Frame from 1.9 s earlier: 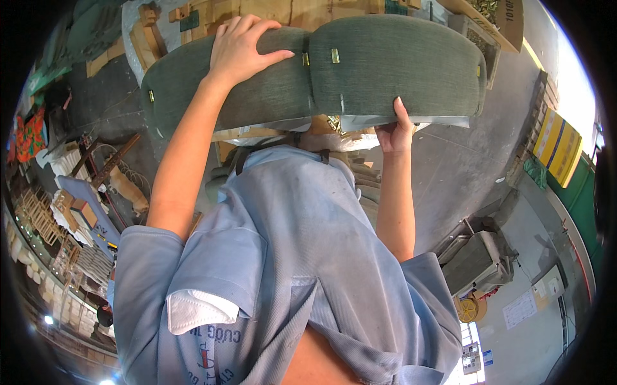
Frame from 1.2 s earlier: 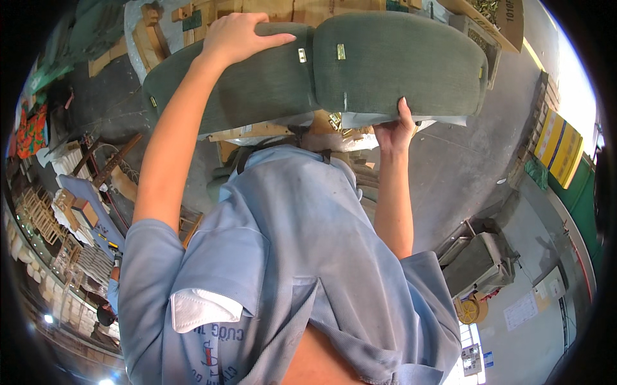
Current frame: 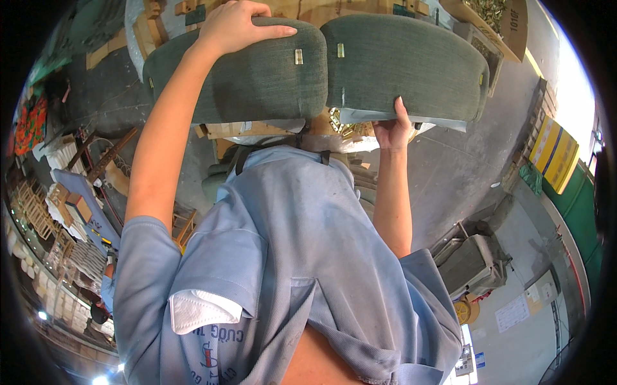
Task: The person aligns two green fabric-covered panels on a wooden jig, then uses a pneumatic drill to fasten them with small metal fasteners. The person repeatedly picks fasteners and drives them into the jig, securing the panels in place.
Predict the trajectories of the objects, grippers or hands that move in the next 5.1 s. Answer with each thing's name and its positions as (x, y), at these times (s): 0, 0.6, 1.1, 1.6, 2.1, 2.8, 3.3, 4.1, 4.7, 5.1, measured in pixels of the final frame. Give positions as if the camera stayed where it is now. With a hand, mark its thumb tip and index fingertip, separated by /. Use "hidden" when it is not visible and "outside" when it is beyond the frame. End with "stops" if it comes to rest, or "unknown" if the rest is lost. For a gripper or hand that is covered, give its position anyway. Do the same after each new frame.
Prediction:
green fabric-covered panel with brass clips: (241, 73) (252, 68) (249, 69) (248, 70) (242, 61) (242, 61) (242, 61) (241, 63) (231, 67) (222, 71)
green fabric-covered panel with brass clips: (405, 69) (411, 70) (410, 71) (409, 71) (409, 71) (412, 67) (411, 65) (446, 146) (135, 111) (148, 112)
left hand: (289, 34)/(259, 27) (307, 25)/(273, 18) (301, 25)/(272, 22) (300, 26)/(272, 22) (296, 192)/(357, 143) outside (259, 53)/(251, 48) (170, 89)/(171, 87) (144, 217)/(144, 170) (127, 183)/(135, 160)
right hand: (398, 99)/(391, 87) (397, 99)/(389, 88) (395, 98)/(390, 87) (396, 98)/(389, 86) (395, 97)/(389, 86) (397, 92)/(390, 82) (396, 89)/(385, 79) (418, 183)/(422, 161) (152, 173)/(161, 152) (176, 162)/(181, 144)

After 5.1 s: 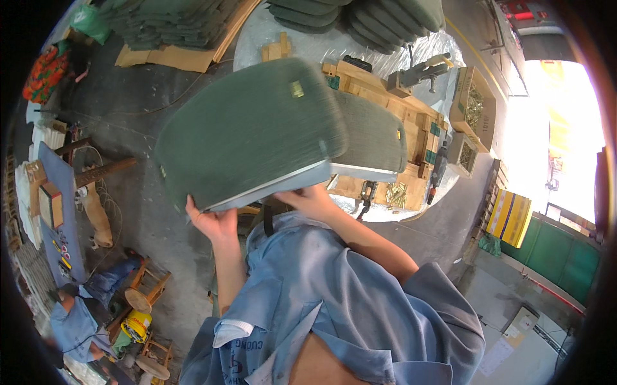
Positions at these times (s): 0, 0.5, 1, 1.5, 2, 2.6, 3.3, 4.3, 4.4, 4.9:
green fabric-covered panel with brass clips: (364, 135) (342, 131) (386, 156) (407, 177) (407, 190) (409, 193) (418, 199) (409, 202) (413, 201) (466, 168)
green fabric-covered panel with brass clips: (251, 135) (227, 146) (237, 161) (242, 165) (240, 170) (239, 169) (244, 164) (250, 172) (254, 169) (285, 166)
left hand: (186, 196)/(199, 178) (174, 211)/(184, 191) (179, 208)/(188, 192) (172, 206)/(181, 191) (166, 203)/(172, 189) (159, 201)/(167, 184) (167, 199)/(175, 182) (187, 204)/(195, 188) (190, 199)/(196, 184) (222, 191)/(232, 179)
right hand: (279, 193)/(280, 180) (345, 146)/(330, 150) (394, 177)/(390, 166) (422, 210)/(417, 191) (422, 230)/(418, 210) (422, 232)/(417, 213) (428, 236)/(425, 218) (419, 236)/(412, 218) (420, 236)/(413, 218) (456, 192)/(454, 183)

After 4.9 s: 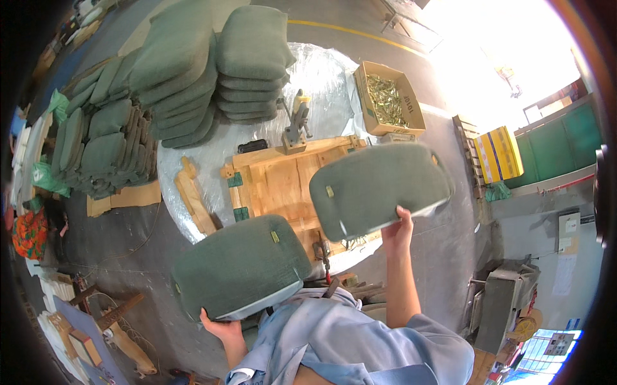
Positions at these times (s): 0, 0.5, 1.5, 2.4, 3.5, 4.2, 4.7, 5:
green fabric-covered panel with brass clips: (380, 189) (345, 86) (378, 88) (378, 88) hidden hidden hidden hidden
green fabric-covered panel with brass clips: (241, 268) (268, 274) (349, 178) (358, 68) (328, 93) stops
plain green fabric-covered panel: (254, 43) (254, 43) (254, 43) (254, 43) (254, 43) (251, 46) (302, 78) (283, 257)
left hand: (201, 309)/(207, 296) (235, 325)/(238, 309) (355, 196)/(342, 171) (321, 243)/(315, 240) (272, 217)/(259, 208) (251, 202)/(224, 191) (222, 221)/(214, 218) (214, 290)/(205, 283)
right hand: (398, 207)/(395, 198) (366, 78)/(367, 73) (382, 246)/(367, 247) (378, 71)/(373, 69) (344, 90)/(354, 87) (266, 58)/(272, 68) (345, 185)/(352, 162) (366, 253)/(371, 238)

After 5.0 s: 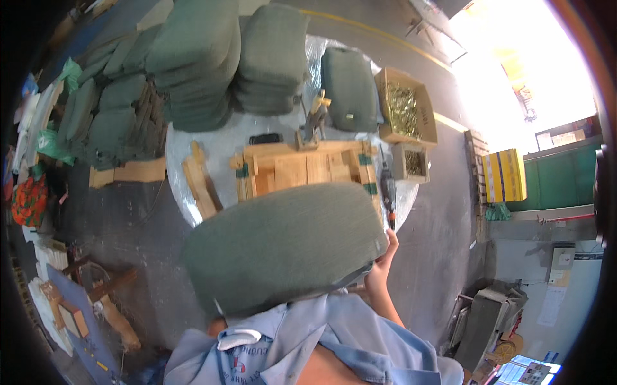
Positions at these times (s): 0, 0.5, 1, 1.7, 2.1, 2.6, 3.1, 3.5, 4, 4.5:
plain green fabric-covered panel: (284, 248) (340, 200) (311, 182) (315, 182) (318, 179) (310, 183) stops
left hand: (212, 272)/(204, 265) (266, 206)/(266, 195) (265, 210)/(261, 198) (373, 193)/(370, 188) (368, 181)/(366, 177) (347, 165)/(341, 156) (353, 174)/(350, 164) (262, 165)/(253, 153) (278, 167)/(268, 148) (272, 158)/(264, 143)
right hand: (365, 255)/(372, 240) (392, 223)/(378, 216) (339, 200)/(328, 198) (378, 186)/(384, 174) (356, 172)/(358, 164) (367, 174)/(371, 175) (362, 179)/(368, 177) (352, 145)/(355, 139) (337, 152)/(336, 143) (340, 149)/(344, 138)

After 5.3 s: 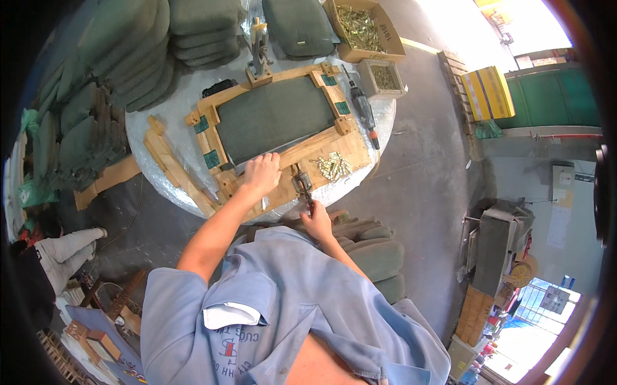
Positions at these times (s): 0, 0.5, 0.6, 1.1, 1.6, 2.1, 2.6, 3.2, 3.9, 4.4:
red-handled toggle clamp: (304, 187) (302, 185) (300, 182) (301, 185) (296, 169) (297, 173) (294, 169) (300, 182) stops
left hand: (277, 175)/(273, 161) (277, 168)/(273, 154) (277, 169)/(273, 154) (275, 171)/(271, 157) (272, 168)/(267, 135) (268, 169)/(263, 135) (272, 167)/(266, 134) (288, 164)/(279, 134) (288, 165)/(278, 136) (278, 168)/(270, 136)
right hand: (301, 213)/(311, 202) (312, 206)/(318, 201) (304, 191)/(309, 190) (306, 203)/(316, 196) (288, 167)/(297, 177) (294, 173)/(300, 187) (290, 167)/(298, 179) (297, 163)/(305, 171) (289, 171)/(305, 174) (307, 176)/(309, 185)

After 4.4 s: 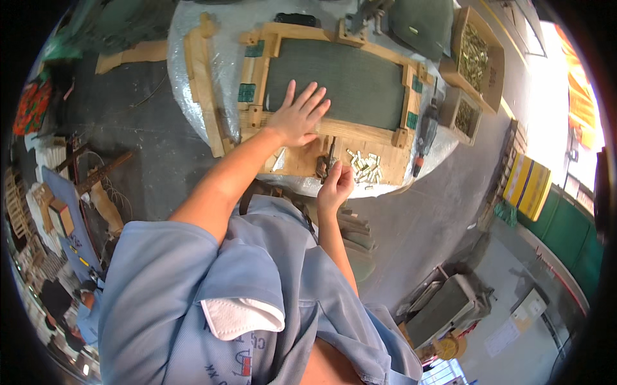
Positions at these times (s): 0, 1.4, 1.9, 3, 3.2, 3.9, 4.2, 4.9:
left hand: (314, 138)/(328, 102) (307, 141)/(324, 106) (308, 143)/(325, 108) (313, 137)/(325, 102) (313, 138)/(326, 103) (310, 108)/(313, 82) (301, 63)/(298, 36) (299, 51)/(296, 33)
right hand: (338, 167)/(334, 175) (330, 147)/(331, 158) (328, 146)/(331, 155) (331, 149)/(328, 161) (328, 161)/(327, 171) (364, 165)/(372, 164) (414, 72)/(423, 67) (388, 61)/(398, 51)

